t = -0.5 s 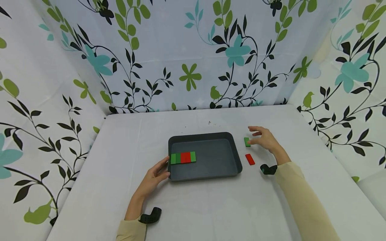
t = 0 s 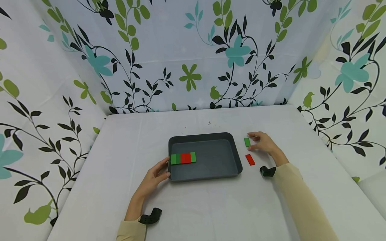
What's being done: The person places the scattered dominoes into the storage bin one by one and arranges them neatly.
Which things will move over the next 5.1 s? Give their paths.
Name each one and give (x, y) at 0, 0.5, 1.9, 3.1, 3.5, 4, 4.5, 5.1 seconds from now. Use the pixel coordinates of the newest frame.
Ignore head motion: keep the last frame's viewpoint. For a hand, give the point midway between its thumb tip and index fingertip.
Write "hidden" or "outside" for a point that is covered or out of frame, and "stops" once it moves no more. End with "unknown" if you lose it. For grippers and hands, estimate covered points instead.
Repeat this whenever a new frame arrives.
green domino: (247, 142) (247, 142) (237, 133) (202, 151) (199, 154) stops
right hand: (244, 141) (245, 142) (234, 133) (199, 152) (197, 155) (195, 156) (195, 155) (225, 149)

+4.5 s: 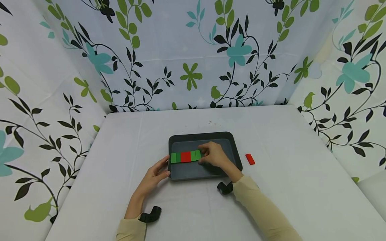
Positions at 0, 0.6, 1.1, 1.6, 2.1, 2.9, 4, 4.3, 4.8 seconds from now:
red domino: (250, 159) (250, 159) (250, 159) (250, 159) (250, 160) (254, 150) (237, 135) (227, 137) (210, 146)
right hand: (195, 154) (225, 148) (248, 153) (248, 158) (247, 159) (250, 149) (234, 135) (223, 137) (206, 146)

